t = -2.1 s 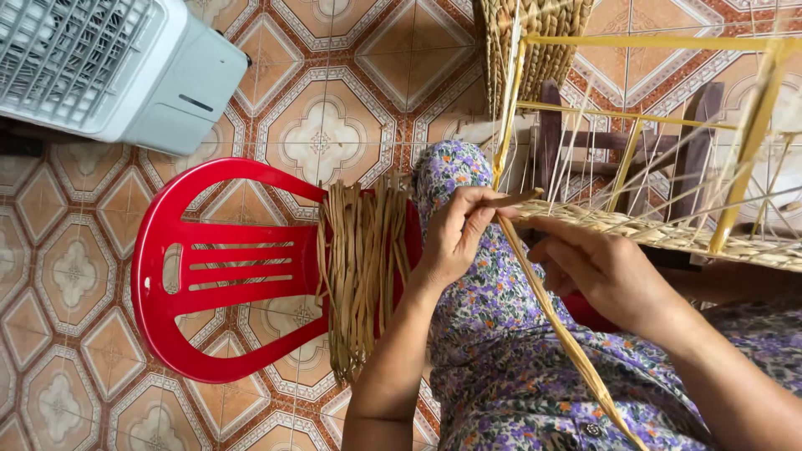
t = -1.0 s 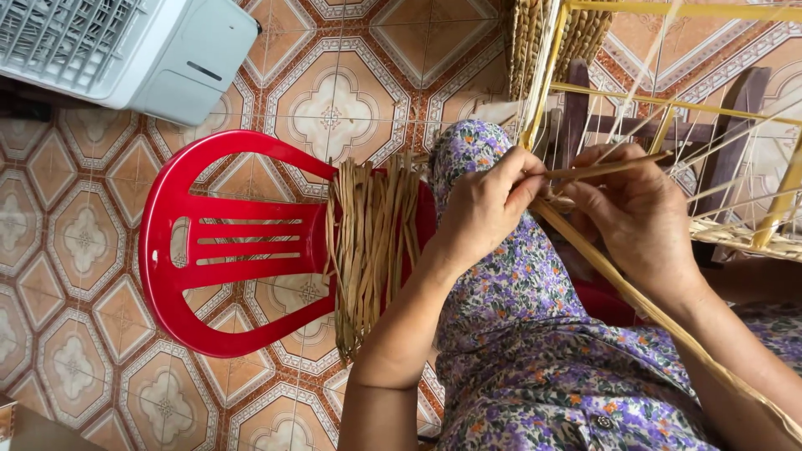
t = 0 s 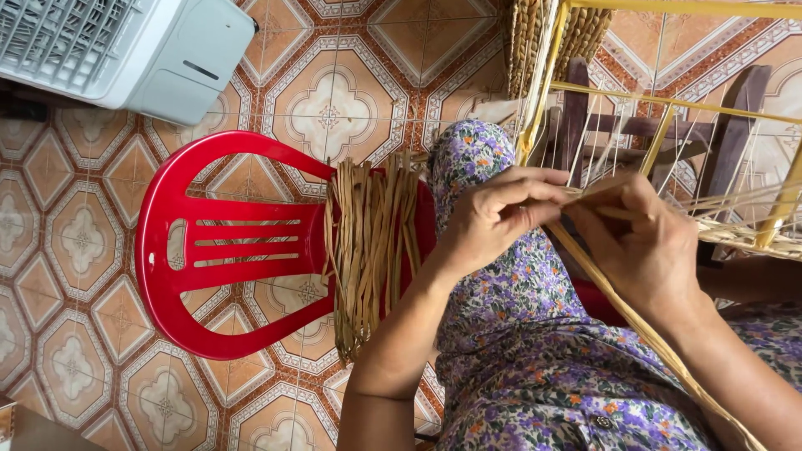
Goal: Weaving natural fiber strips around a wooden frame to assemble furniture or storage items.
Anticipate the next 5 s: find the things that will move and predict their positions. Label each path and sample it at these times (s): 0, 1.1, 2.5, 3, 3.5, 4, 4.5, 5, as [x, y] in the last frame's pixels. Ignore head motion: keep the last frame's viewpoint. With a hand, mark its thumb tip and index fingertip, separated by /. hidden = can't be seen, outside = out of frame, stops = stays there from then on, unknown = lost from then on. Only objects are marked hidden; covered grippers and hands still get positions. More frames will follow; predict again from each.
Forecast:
yellow basket frame with woven base: [677, 132] [628, 145] [693, 130] [686, 126] [684, 127] [693, 131] stops
long dried fiber strip: [645, 332] [635, 347] [631, 313] [627, 319] [622, 310] [558, 244] [579, 229] [638, 287]
long dried fiber strip: hidden hidden [776, 410] [753, 271] [738, 263] [687, 257] [684, 218] [704, 200]
short dried fiber strip: [601, 208] [573, 221] [609, 226] [565, 196] hidden hidden hidden hidden
left hand: [556, 210]/[559, 205] [393, 220]/[382, 210] [557, 191]/[552, 181] [537, 213]/[539, 205] [547, 217]/[546, 211] [544, 181]/[537, 167] [556, 198]/[554, 190] [573, 188]/[574, 190]
right hand: [578, 209]/[594, 196] [585, 285]/[569, 273] [727, 340]/[713, 305] [584, 200]/[592, 189] [555, 201]/[579, 194] [571, 277]/[578, 257] [609, 219]/[607, 203] [634, 208]/[632, 203]

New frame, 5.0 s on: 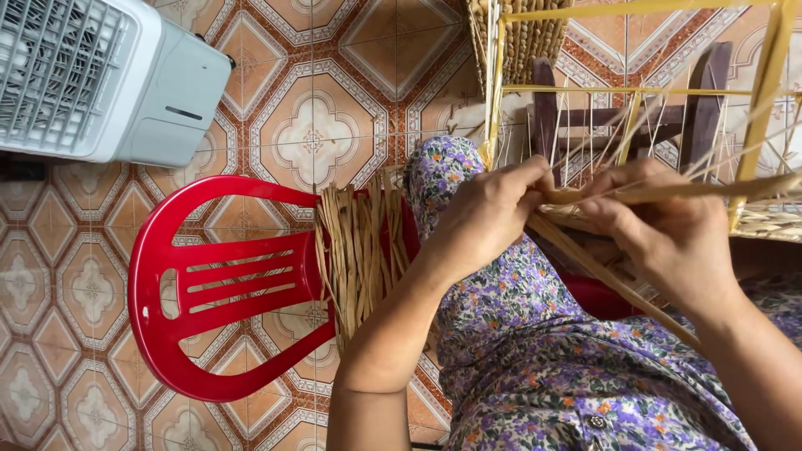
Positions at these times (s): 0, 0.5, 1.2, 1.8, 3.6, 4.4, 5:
yellow basket frame with woven base: [645, 125] [645, 129] [649, 132] [652, 131] [662, 132] [661, 137] [666, 133]
long dried fiber strip: [614, 283] [644, 303] [613, 257] [677, 301] [653, 301] [603, 159] [604, 252]
long dried fiber strip: [664, 192] [668, 225] [615, 210] hidden [700, 243] [656, 324] [733, 238]
left hand: [541, 192]/[541, 194] [553, 232]/[544, 203] [567, 234]/[570, 222] [548, 192]/[549, 188] [571, 201]/[565, 190] [569, 195]/[568, 194] [596, 209]/[595, 198]
right hand: [598, 208]/[595, 202] [664, 250]/[669, 235] [630, 249]/[627, 213] [593, 247]/[573, 246] unknown

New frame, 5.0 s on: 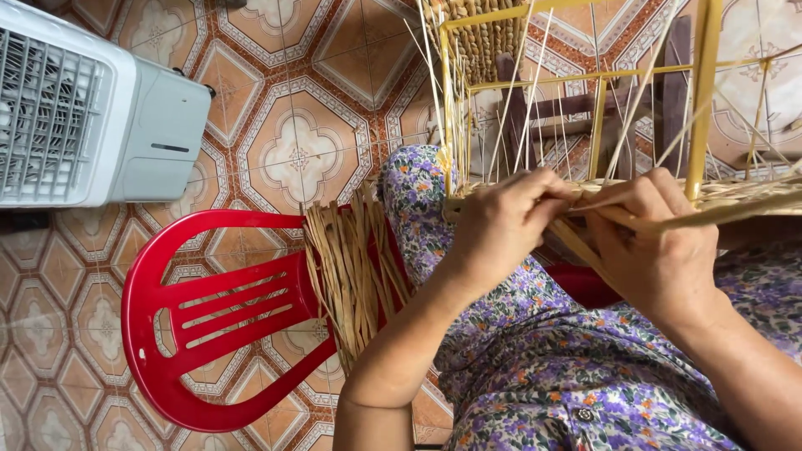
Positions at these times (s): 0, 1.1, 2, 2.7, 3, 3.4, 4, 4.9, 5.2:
yellow basket frame with woven base: [620, 119] [629, 116] [636, 120] [634, 124] [638, 124] [649, 128] [639, 123] [635, 132] [648, 127]
long dried fiber strip: [574, 244] hidden [626, 262] [632, 218] [641, 226] [645, 226] [611, 233] [694, 285] [675, 281]
long dried fiber strip: [695, 218] [611, 214] [702, 176] [673, 288] [643, 268] [662, 267] [625, 104] [741, 253] [720, 245]
left hand: [561, 202]/[558, 192] [582, 229]/[579, 216] [573, 200]/[569, 190] [585, 203]/[593, 194] [578, 235]/[564, 207] [610, 241]/[609, 220] [581, 183]/[578, 187] [617, 254]/[604, 218] [615, 187]/[613, 177]
right hand: [591, 206]/[603, 201] [615, 240]/[615, 214] [731, 211]/[715, 225] [669, 238]/[690, 228] [648, 282]/[660, 253] [682, 245]/[680, 222] [613, 227]/[618, 196] [699, 234]/[687, 226] [708, 288]/[684, 258]

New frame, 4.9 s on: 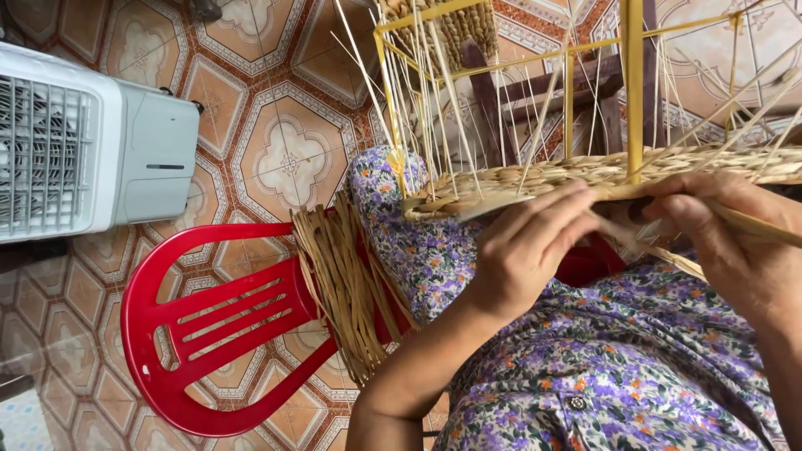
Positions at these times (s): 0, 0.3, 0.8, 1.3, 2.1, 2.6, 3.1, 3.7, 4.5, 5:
yellow basket frame with woven base: [595, 100] [605, 95] [597, 100] [600, 97] [608, 100] [613, 83] [613, 88] [614, 92] [611, 81] [608, 91]
long dried fiber strip: [664, 256] [646, 254] [659, 211] [630, 207] [659, 225] [675, 218] [647, 234] [674, 194] [718, 130] [738, 155]
long dried fiber strip: [721, 213] [694, 207] [699, 137] [730, 64] [691, 201] [697, 189] [722, 182] [783, 204] [718, 194] [652, 185]
left hand: [588, 230]/[569, 196] [579, 161]/[577, 151] [582, 177]/[574, 167] [583, 158]/[581, 153] [592, 174]/[602, 165] [524, 173]/[530, 162] [594, 153]/[585, 144] [600, 156]/[591, 140] [599, 195]/[583, 168] [575, 199]/[589, 182]
right hand: [676, 198]/[664, 191] [693, 252]/[668, 224] [770, 173]/[731, 185] [637, 184]/[618, 137] outside/[798, 224] outside [710, 268]/[705, 253] [618, 134]/[621, 90] [679, 150]/[730, 117] [700, 190]/[743, 176]

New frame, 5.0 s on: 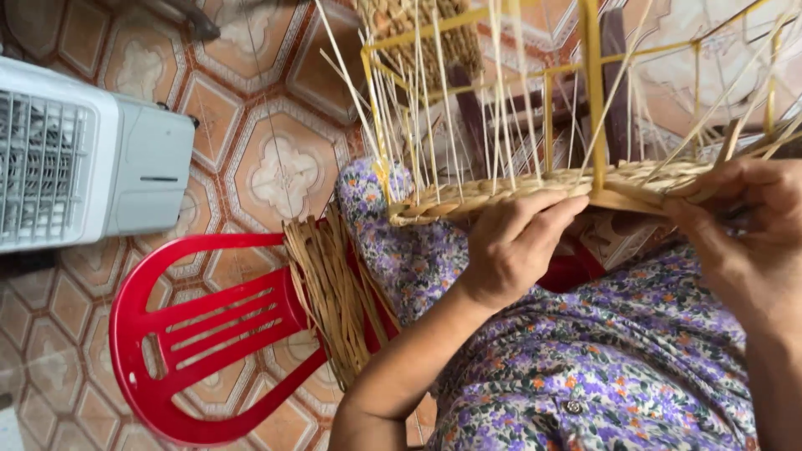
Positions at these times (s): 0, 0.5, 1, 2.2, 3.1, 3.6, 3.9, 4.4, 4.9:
yellow basket frame with woven base: [589, 113] [537, 105] [553, 96] [553, 104] [560, 103] [571, 114] [589, 120] [650, 119] [642, 122]
long dried fiber strip: [639, 200] [670, 196] [670, 196] [670, 196] [670, 196] [670, 196] [670, 196] [623, 219] [621, 222]
left hand: [561, 213]/[573, 197] [388, 214]/[360, 191] [395, 189]/[380, 159] [415, 196]/[385, 161] [393, 199]/[384, 164] [391, 212]/[381, 184] [404, 241]/[406, 227] [557, 165]/[579, 144] [574, 179]/[586, 166]
right hand: [679, 205]/[718, 192] [555, 117]/[547, 105] [485, 135]/[485, 128] [487, 175]/[483, 170] [435, 82]/[429, 82] [490, 100]/[477, 93] [712, 127]/[685, 114] [718, 242]/[698, 225] [671, 259]/[674, 226]

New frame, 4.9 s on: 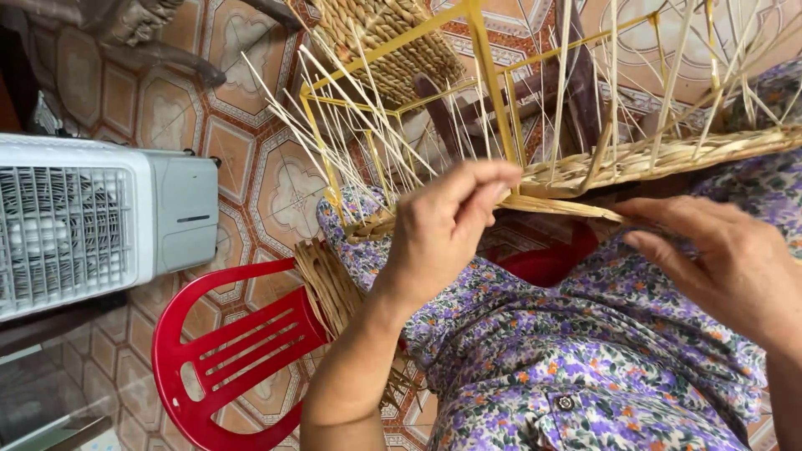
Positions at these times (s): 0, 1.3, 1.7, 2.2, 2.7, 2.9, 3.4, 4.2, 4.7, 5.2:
yellow basket frame with woven base: [551, 113] [516, 117] [520, 113] [515, 113] [513, 128] [509, 123] [515, 123] [535, 173] [543, 189] [546, 194]
long dried fiber strip: [599, 153] [541, 233] [572, 252] [588, 247] [584, 227] [591, 186] [592, 138] hidden hidden hidden
long dried fiber strip: [576, 208] [645, 148] [652, 208] [620, 196] [593, 188] [673, 210] [586, 196] [607, 251] [616, 283] [597, 293]
left hand: [499, 179]/[507, 165] [529, 190]/[529, 174] [515, 193]/[530, 173] [551, 177]/[548, 178] [547, 167]/[555, 159] [566, 185]/[569, 171] [567, 169]/[564, 169] [359, 238]/[359, 224] [489, 226]/[495, 189] [584, 238]/[596, 213]
right hand: [629, 240]/[628, 205] [583, 317]/[577, 305] [586, 150]/[592, 147] [645, 210]/[642, 162] [615, 213]/[606, 203] [606, 210]/[594, 201] [601, 186]/[585, 174] [640, 263]/[644, 242] [647, 293]/[636, 260] [631, 296]/[619, 266]

